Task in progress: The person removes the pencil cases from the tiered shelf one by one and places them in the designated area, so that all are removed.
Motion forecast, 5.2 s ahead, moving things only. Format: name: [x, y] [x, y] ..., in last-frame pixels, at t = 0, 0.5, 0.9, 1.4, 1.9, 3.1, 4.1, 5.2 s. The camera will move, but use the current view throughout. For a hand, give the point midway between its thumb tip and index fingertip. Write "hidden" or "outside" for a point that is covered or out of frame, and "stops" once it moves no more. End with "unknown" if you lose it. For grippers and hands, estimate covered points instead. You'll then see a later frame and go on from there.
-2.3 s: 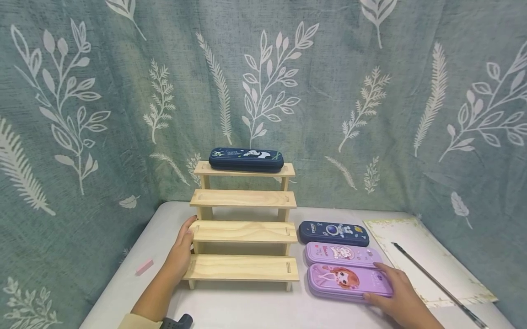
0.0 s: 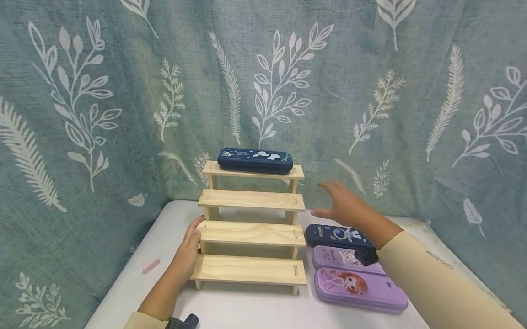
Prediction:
navy panda pencil case: [255, 161] [255, 161] [255, 161] [255, 161] [254, 160] [255, 163] [259, 174] [270, 195]
right hand: [319, 196] [311, 181] [304, 171] [283, 162] [273, 159] [274, 165] [280, 176] [291, 197]

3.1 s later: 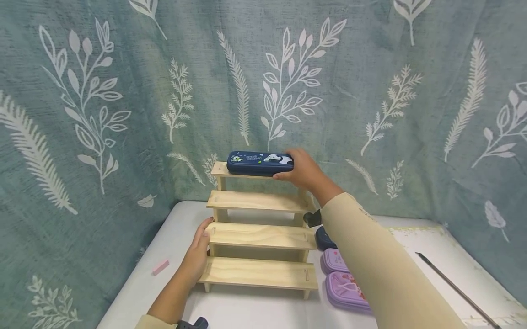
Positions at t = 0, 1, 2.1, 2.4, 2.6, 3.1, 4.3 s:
navy panda pencil case: [263, 164] [268, 176] [279, 197] [283, 206] [287, 212] [299, 226] [333, 265]
right hand: [283, 166] [290, 178] [301, 199] [305, 207] [309, 212] [321, 226] [354, 266]

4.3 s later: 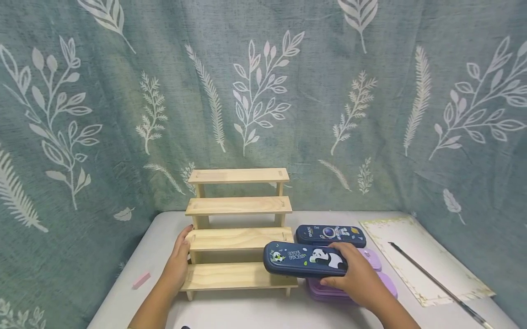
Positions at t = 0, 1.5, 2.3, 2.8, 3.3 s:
navy panda pencil case: [308, 260] [349, 290] [356, 300] [354, 309] [355, 312]
right hand: [328, 259] [369, 290] [380, 299] [380, 305] [379, 310]

